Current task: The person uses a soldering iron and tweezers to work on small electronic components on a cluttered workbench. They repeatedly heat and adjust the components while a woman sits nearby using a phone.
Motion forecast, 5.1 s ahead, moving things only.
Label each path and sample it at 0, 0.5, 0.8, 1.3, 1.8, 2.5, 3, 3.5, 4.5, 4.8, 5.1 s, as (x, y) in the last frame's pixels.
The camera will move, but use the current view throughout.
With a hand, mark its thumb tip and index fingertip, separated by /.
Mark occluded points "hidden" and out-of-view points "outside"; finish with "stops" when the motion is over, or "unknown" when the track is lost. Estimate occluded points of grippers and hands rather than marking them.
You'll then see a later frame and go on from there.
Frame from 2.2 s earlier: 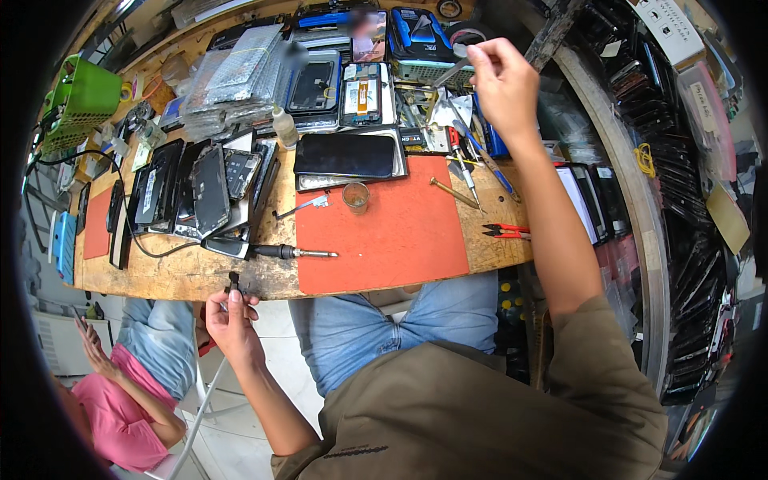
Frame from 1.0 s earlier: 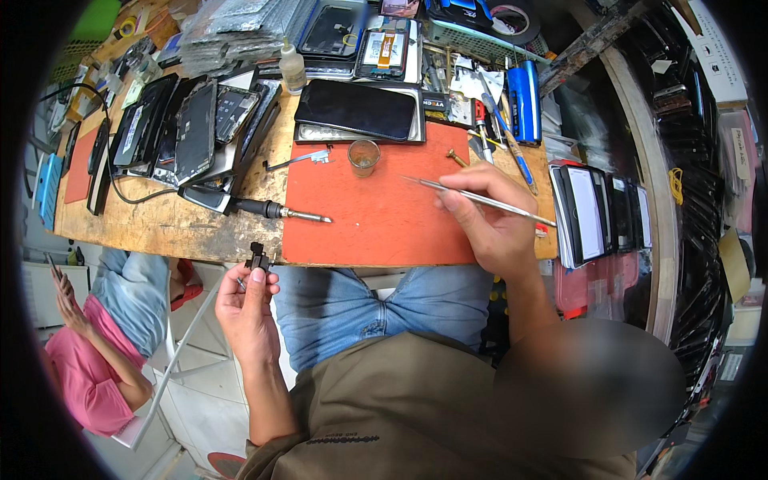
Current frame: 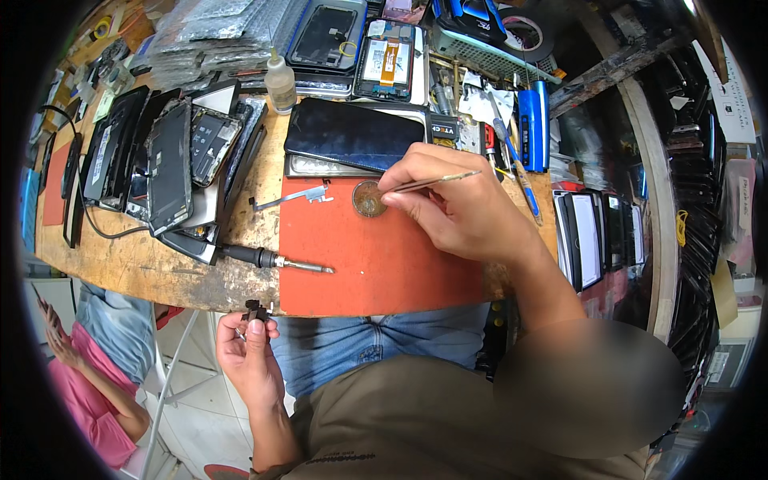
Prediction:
small black phone flex cable component: (256, 313) (252, 312) (253, 311) (256, 303) (283, 291) (286, 293) (285, 291) (316, 280) (315, 268) stops
metal tweezers: (426, 182) (432, 194) (430, 192) (470, 224) (377, 322) (363, 324) (364, 329) (433, 295) (405, 298) stops
left hand: (254, 321)/(248, 318) (251, 321)/(244, 322) (251, 321)/(243, 323) (255, 318)/(248, 313) (280, 304)/(271, 299) (284, 306)/(274, 299) (283, 305)/(272, 298) (312, 295)/(298, 290) (317, 280)/(301, 283) stops
right hand: (394, 196)/(391, 189) (397, 202)/(392, 193) (395, 201)/(390, 193) (425, 229)/(424, 215) (346, 318)/(340, 312) (335, 320)/(328, 315) (339, 322)/(333, 319) (401, 288)/(403, 277) (376, 295)/(373, 280) stops

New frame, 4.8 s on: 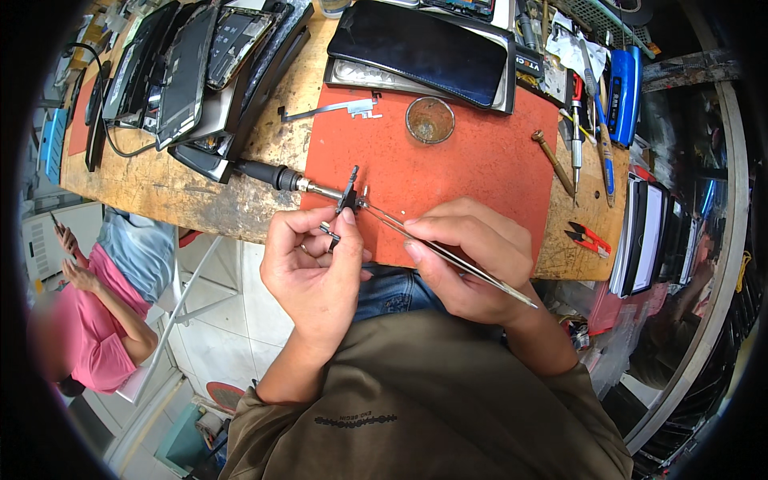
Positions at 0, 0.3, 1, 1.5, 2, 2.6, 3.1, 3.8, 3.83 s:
small black phone flex cable component: (348, 198) (347, 197) (349, 200) (351, 200) (350, 194) (349, 200) (345, 212) (344, 220) (344, 220)
metal tweezers: (450, 256) (449, 255) (450, 256) (454, 256) (475, 257) (534, 228) (540, 138) (501, 144) (502, 144)
left hand: (349, 215)/(329, 214) (350, 213)/(328, 209) (351, 214)/(331, 207) (351, 215)/(333, 212) (351, 209)/(338, 208) (344, 214)/(329, 210) (337, 225)/(322, 221) (338, 234)/(322, 228) (338, 235)/(321, 229)
right hand: (414, 244)/(415, 225) (413, 243)/(414, 224) (415, 244)/(416, 226) (418, 243)/(420, 227) (443, 237)/(443, 225) (484, 203)/(499, 187) (486, 134)/(486, 126) (452, 140)/(459, 131) (451, 141)/(457, 133)

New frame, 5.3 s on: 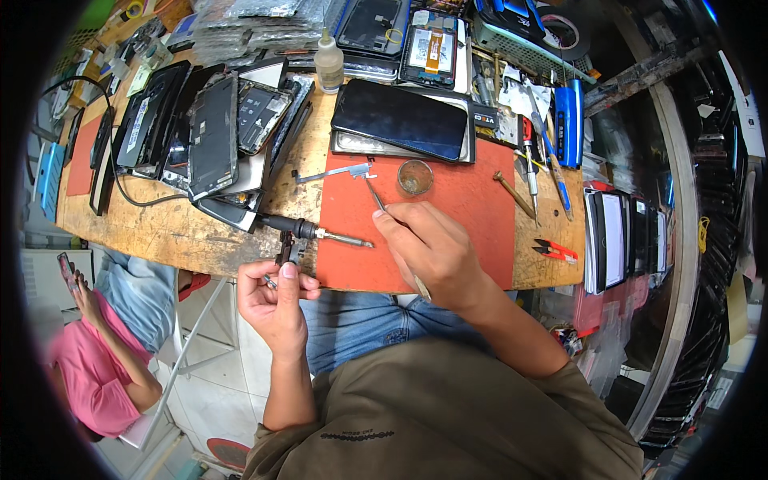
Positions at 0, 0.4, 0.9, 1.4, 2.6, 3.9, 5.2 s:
metal tweezers: (397, 239) (396, 239) (394, 240) (394, 239) (464, 187) (489, 215) (401, 238)
right hand: (394, 232)/(384, 214) (392, 238)/(382, 214) (393, 240)/(380, 216) (390, 243)/(380, 216) (428, 183)/(432, 182) (449, 199)/(452, 188) (394, 229)/(387, 215)

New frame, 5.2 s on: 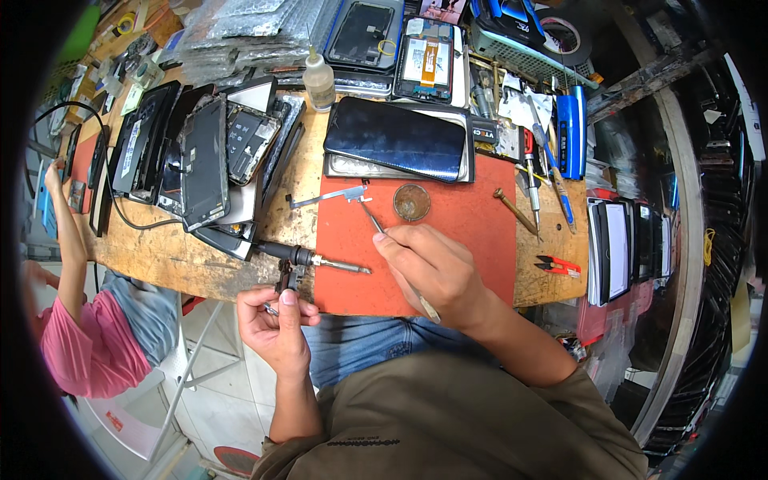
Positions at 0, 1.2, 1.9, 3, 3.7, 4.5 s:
small black phone flex cable component: (287, 280) (287, 275) (287, 276) (319, 279) (337, 277) (337, 278)
metal tweezers: (400, 260) (399, 260) (399, 262) (533, 245) (514, 211) (565, 221)
left hand: (283, 291)/(268, 292) (287, 287)/(272, 288) (287, 287)/(272, 288) (316, 290)/(307, 292) (335, 287)/(324, 287) (334, 290)/(324, 290)
right hand: (392, 251)/(384, 239) (394, 257)/(385, 235) (393, 251)/(384, 237) (518, 230)/(518, 214) (505, 205)/(504, 190) (581, 215)/(554, 201)

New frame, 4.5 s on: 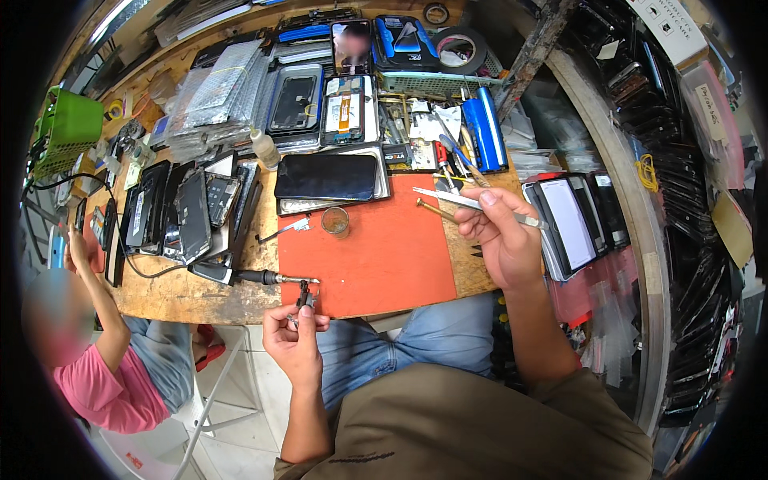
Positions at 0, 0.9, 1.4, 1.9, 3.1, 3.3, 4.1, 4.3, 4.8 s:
small black phone flex cable component: (305, 298) (306, 300) (293, 297) (305, 286) (314, 283) stops
metal tweezers: (478, 205) (446, 255) (443, 262) (442, 258) (379, 289) stops
left hand: (303, 307)/(296, 308) (304, 308)/(296, 310) (292, 307)/(286, 308) (301, 299)/(295, 298) (317, 293)/(308, 294) (316, 292)/(308, 295) (316, 295)/(305, 291) (315, 293)/(302, 289) (313, 293)/(298, 288)
right hand: (489, 195)/(463, 192) (423, 247)/(422, 251) (420, 255)/(421, 256) (416, 258)/(415, 245) (359, 292)/(352, 282) stops

